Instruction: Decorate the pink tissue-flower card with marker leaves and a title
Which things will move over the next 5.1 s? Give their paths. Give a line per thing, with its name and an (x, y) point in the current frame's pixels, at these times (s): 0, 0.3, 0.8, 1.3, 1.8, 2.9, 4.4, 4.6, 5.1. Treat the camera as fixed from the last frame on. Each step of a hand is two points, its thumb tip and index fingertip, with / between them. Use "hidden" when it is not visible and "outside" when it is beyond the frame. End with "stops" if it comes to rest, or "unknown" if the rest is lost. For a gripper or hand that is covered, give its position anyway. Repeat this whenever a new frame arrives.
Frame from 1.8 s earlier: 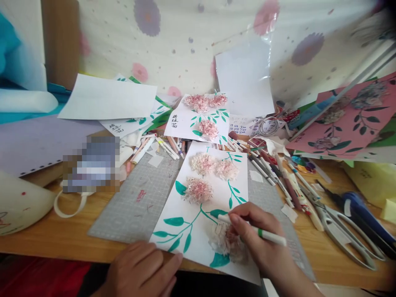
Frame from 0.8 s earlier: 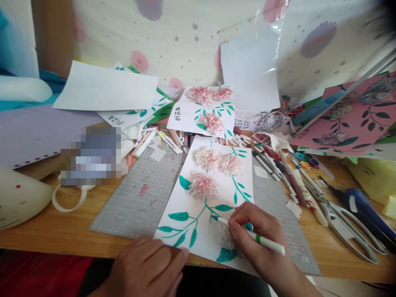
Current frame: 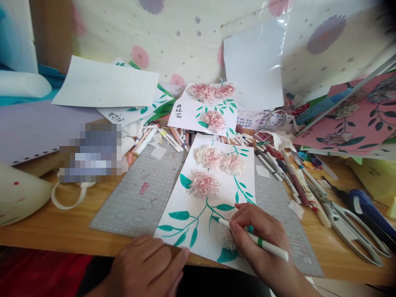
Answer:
green marker with white barrel: (251, 238) (250, 240) (252, 258) (249, 241) (249, 236) (253, 240) (252, 240) (251, 238) (253, 243)
right hand: (232, 221)/(237, 238) (232, 222)/(238, 240) (230, 237)/(239, 259) (230, 223)/(237, 242) (231, 219)/(237, 238) (234, 224)/(239, 243) (233, 222)/(241, 242) (233, 222)/(240, 241) (233, 227)/(242, 247)

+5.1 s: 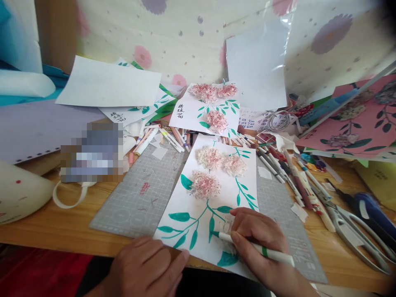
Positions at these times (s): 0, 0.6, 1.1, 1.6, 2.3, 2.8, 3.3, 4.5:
green marker with white barrel: (254, 247) (251, 242) (253, 251) (252, 236) (251, 248) (253, 250) (255, 236) (324, 240)
left hand: (174, 264)/(188, 254) (174, 266)/(189, 254) (173, 265)/(189, 254) (174, 265)/(188, 253) (175, 264)/(188, 254) (174, 264)/(189, 254) (174, 265)/(188, 254) (146, 227)/(151, 209)
right hand: (234, 230)/(244, 251) (232, 224)/(237, 242) (231, 237)/(246, 255) (234, 219)/(238, 238) (232, 231)/(241, 254) (233, 236)/(246, 258) (238, 220)/(244, 240) (303, 221)/(297, 213)

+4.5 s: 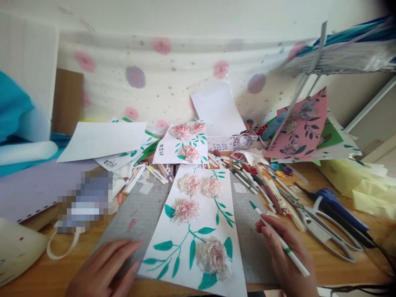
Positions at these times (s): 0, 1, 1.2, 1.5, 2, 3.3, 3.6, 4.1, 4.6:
white card with pink tissue flowers and green leaves: (197, 219) (195, 229) (193, 231) (177, 229) (172, 243) (166, 260) (174, 262) (175, 259) (174, 257)
green marker with white barrel: (280, 239) (252, 244) (255, 246) (267, 233) (261, 220) (303, 274) (263, 245) (248, 242) (251, 244)
left hand: (134, 265)/(138, 245) (165, 220)/(162, 214) (165, 218)/(160, 213) (156, 199)/(153, 201) (148, 216)/(148, 212) (164, 199)/(167, 198) (169, 221)/(172, 228) (155, 254)/(178, 261) (153, 264)/(174, 260)
right hand: (263, 226)/(260, 220) (243, 240)/(232, 235) (245, 240)/(234, 238) (253, 227)/(248, 219) (248, 220)/(246, 208) (288, 263)/(265, 242) (245, 231)/(248, 243) (233, 234)/(237, 246) (236, 231)/(241, 245)

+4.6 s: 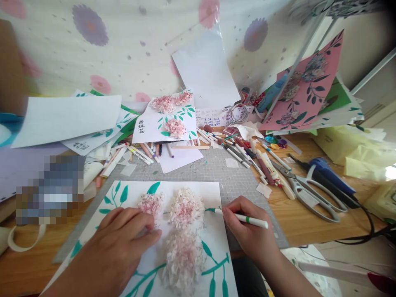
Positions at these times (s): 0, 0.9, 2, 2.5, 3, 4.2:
green marker with white barrel: (239, 217) (245, 219) (251, 214) (254, 214) (249, 212) (270, 220)
left hand: (136, 245)/(160, 239) (132, 246)/(162, 240) (136, 246)/(163, 239) (137, 244)/(163, 239) (139, 247)/(162, 239) (118, 247)/(138, 228)
right hand: (224, 207)/(230, 219) (227, 208)/(231, 221) (239, 202)/(243, 218) (239, 201)/(243, 218) (237, 202)/(240, 217) (253, 213)/(248, 201)

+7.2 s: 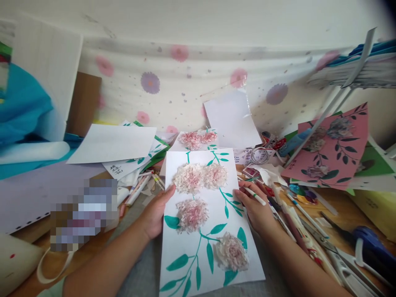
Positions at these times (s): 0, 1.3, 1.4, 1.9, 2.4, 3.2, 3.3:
white card with pink tissue flowers and green leaves: (206, 214) (208, 217) (208, 217) (207, 217) (211, 217) (212, 220) (213, 222)
left hand: (179, 187)/(185, 188) (185, 199)/(181, 194) (185, 199)/(179, 195) (184, 198)/(182, 193) (178, 187)/(179, 184) (181, 191)/(182, 188) (182, 193)/(182, 188)
right hand: (235, 190)/(239, 186) (239, 190)/(243, 194) stops

